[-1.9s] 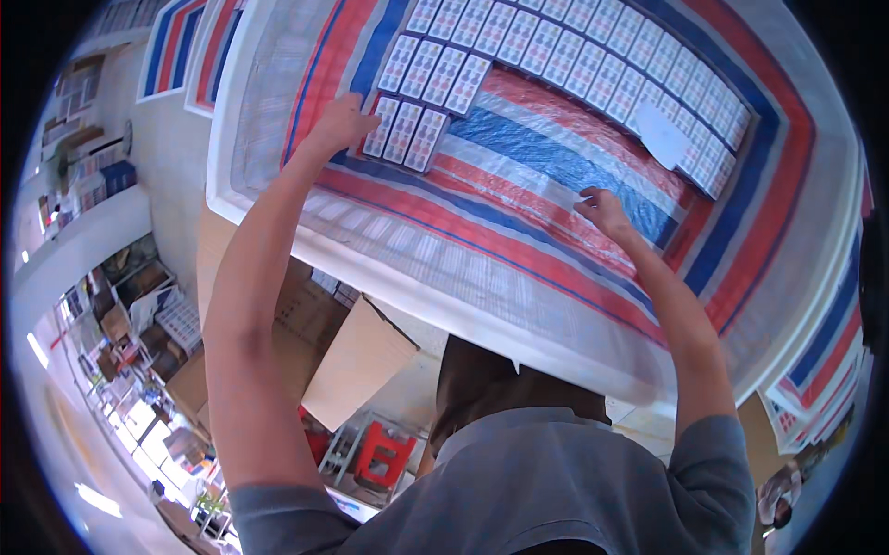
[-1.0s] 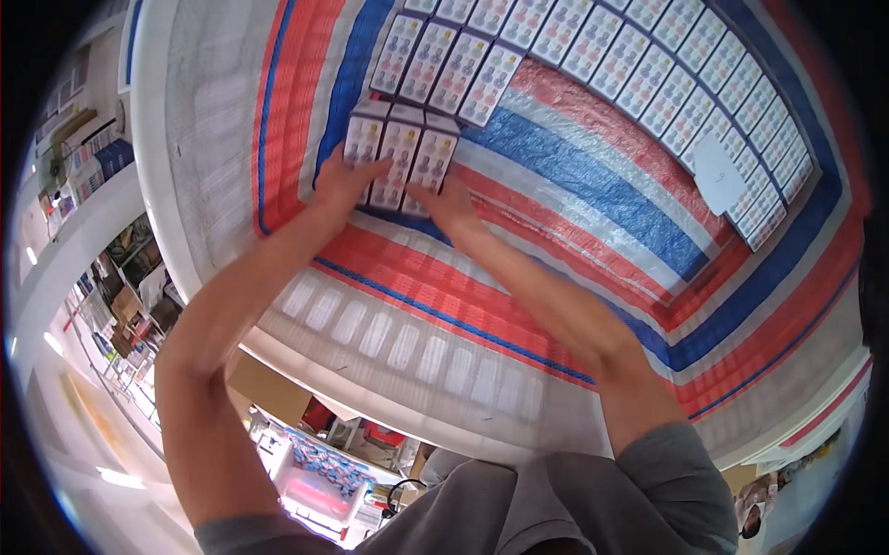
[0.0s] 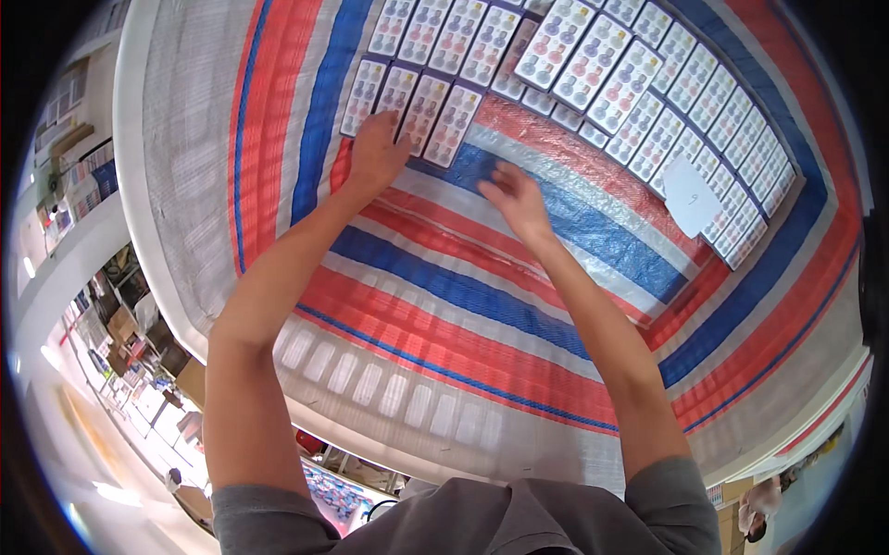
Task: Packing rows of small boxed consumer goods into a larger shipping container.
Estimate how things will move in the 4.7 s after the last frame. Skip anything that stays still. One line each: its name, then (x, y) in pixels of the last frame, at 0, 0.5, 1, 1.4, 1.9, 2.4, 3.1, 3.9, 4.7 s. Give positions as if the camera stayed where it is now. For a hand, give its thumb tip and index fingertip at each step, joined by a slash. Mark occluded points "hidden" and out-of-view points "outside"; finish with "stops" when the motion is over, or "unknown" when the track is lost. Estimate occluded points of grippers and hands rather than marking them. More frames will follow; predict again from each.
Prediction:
row of three small purple-and-white boxes: (590, 62) (590, 62) (590, 62) (590, 62) (590, 62) (590, 62) (570, 46) (584, 48) (561, 86)
row of four small purple-and-white boxes: (410, 111) (429, 103) (424, 103) (427, 123) (506, 220) (714, 162) (681, 127) (695, 125) (711, 156)
left hand: (406, 135)/(392, 114) (428, 127)/(417, 103) (401, 112)/(383, 84) (407, 107)/(376, 94) (475, 239)/(454, 200) (694, 170)/(662, 96) (572, 45)/(538, 34) (586, 51)/(550, 39) (542, 88)/(517, 74)
right hand: (481, 185)/(497, 167) (450, 138)/(473, 128) (446, 138)/(473, 127) (443, 145)/(467, 137) (530, 251)/(544, 239) (712, 201)/(714, 200) (708, 141)/(733, 154) (658, 97)/(729, 88) (735, 192)/(737, 175)

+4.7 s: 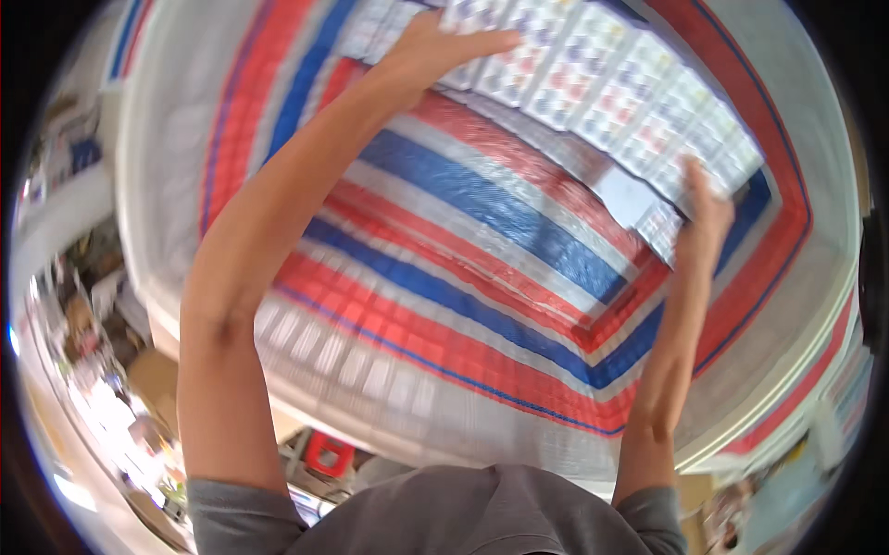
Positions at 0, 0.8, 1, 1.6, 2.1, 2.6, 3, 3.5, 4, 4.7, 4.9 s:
row of three small purple-and-white boxes: (525, 49) (131, 326) (280, 289) (315, 272) (317, 273) (313, 272) (314, 272) (301, 250) (321, 258) stops
row of four small purple-and-white boxes: (667, 122) (105, 184) (304, 241) (328, 250) (328, 250) (321, 252) (323, 248) (308, 228) (329, 232) (327, 235) (324, 237)
single small purple-and-white box: hidden (100, 371) (265, 313) (304, 290) (302, 284) (290, 292) stops
left hand: (504, 39)/(485, 34) (121, 334)/(142, 314) (277, 299)/(283, 295) (309, 283)/(315, 279) (314, 281)/(310, 282) (311, 279)/(303, 278) (313, 271)/(312, 277) (299, 254)/(298, 259) (322, 259)/(317, 267) stops
right hand: (692, 164)/(695, 155) (90, 144)/(127, 72) (313, 237)/(317, 214) (333, 248)/(340, 229) (334, 252)/(341, 235) (332, 251)/(339, 239) (331, 250)/(335, 240) (315, 228)/(321, 214) (333, 228)/(344, 214) (333, 234)/(323, 206) (329, 236)/(310, 228)

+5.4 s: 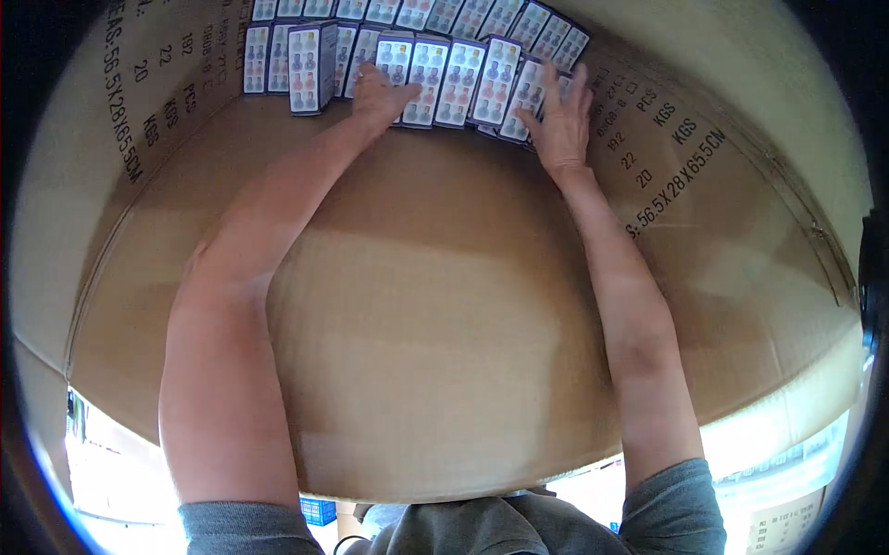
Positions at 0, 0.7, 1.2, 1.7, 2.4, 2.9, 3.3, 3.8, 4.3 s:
row of three small purple-and-white boxes: (410, 79) (470, 35) (493, 19) (492, 23) (478, 13) (476, 17) stops
row of four small purple-and-white boxes: (511, 92) (560, 72) (569, 66) (569, 75) (554, 55) (554, 48) (559, 48) (568, 59) (574, 58)
left hand: (421, 92)/(368, 71) (480, 38)/(429, 10) (502, 27)/(457, 4) (500, 31)/(464, 8) (485, 12)/outside (526, 72)/(550, 47) (519, 69)/(545, 39) (513, 74)/(537, 44) (577, 89)/(571, 56)
right hand: (525, 109)/(551, 60) (590, 90)/(609, 83) (607, 86)/(620, 84) (650, 104)/(627, 100) (609, 63)/(621, 79) (587, 51)/(628, 63) (552, 63)/(630, 65) (610, 62)/(639, 67) (608, 80)/(637, 80)

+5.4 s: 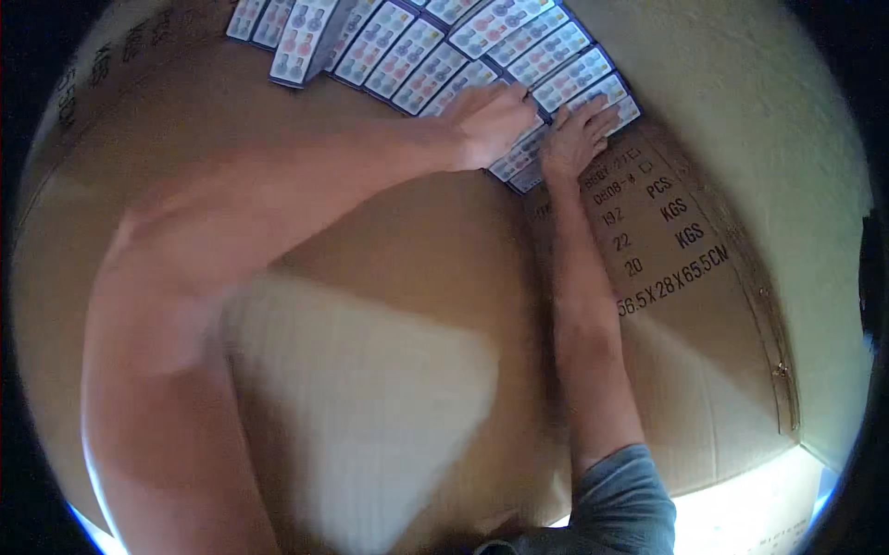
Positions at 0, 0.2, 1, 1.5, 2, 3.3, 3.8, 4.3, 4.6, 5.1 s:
single small purple-and-white box: (303, 37) (303, 37) (300, 14) outside outside outside outside stops
left hand: (507, 126)/(511, 118) (463, 57)/(468, 44) (328, 34)/outside outside outside outside (271, 32)/(278, 20) (278, 15)/(287, 3) (302, 20)/(306, 7) (322, 25)/(330, 13)
right hand: (558, 104)/(608, 99) (559, 101)/(603, 88) (462, 41)/(507, 1) (449, 74)/(467, 47) (402, 90)/(403, 41) (371, 71)/(391, 26) (498, 166)/(509, 128) (490, 177)/(520, 138) (497, 155)/(515, 144) (485, 156)/(505, 146)

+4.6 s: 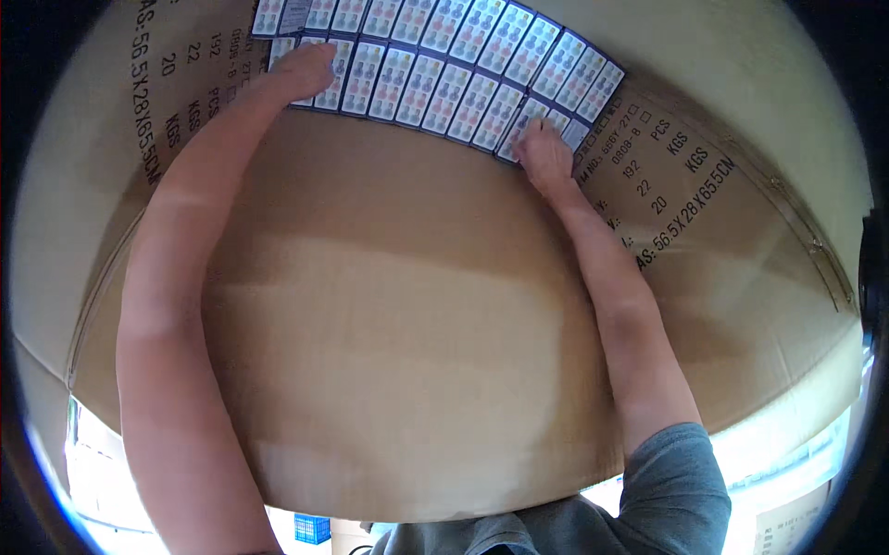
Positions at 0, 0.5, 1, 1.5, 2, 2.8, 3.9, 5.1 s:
left hand: (324, 74)/(323, 63) (342, 75)/(344, 64) (396, 120)/(400, 99) (360, 489)/(398, 409) outside/(616, 509) (559, 538)/(543, 418) (557, 467)/(535, 372) (520, 176)/(501, 149)
right hand: (521, 145)/(533, 131) (511, 149)/(525, 136) (512, 148)/(529, 134) (543, 161)/(555, 145) (554, 171)/(557, 142) (557, 166)/(545, 137) (555, 159)/(536, 124) (551, 167)/(542, 140)

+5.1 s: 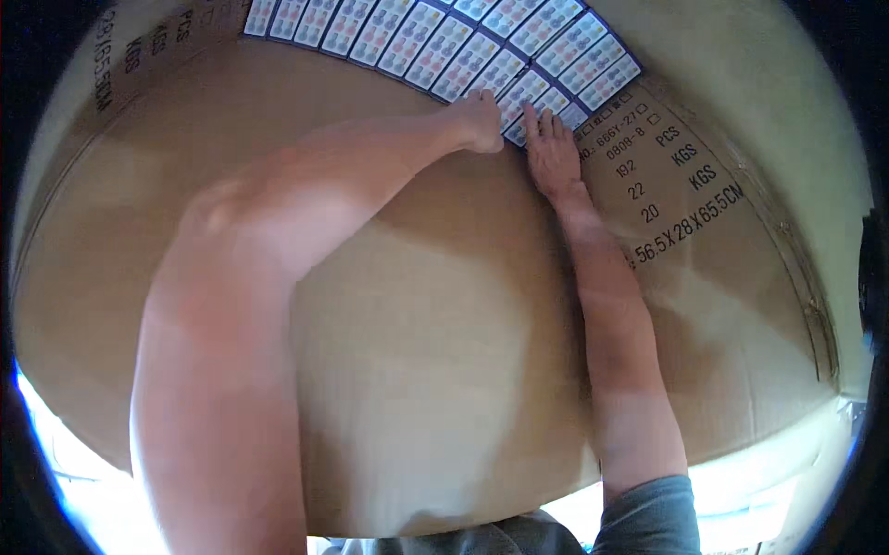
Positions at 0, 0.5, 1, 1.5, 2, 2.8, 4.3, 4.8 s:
left hand: (500, 137)/(484, 104) (504, 132)/(494, 88) (467, 127)/(459, 113) (474, 184)/(463, 162) (355, 494)/(391, 410) (313, 515)/(336, 441) (168, 469)/(152, 367) (152, 399)/(124, 284)
right hand: (537, 134)/(533, 104) (540, 132)/(530, 98) (538, 132)/(544, 106) (538, 135)/(542, 108) (527, 128)/(519, 95) (462, 79)/(443, 49) (287, 23)/(265, 2) (450, 91)/(450, 73)

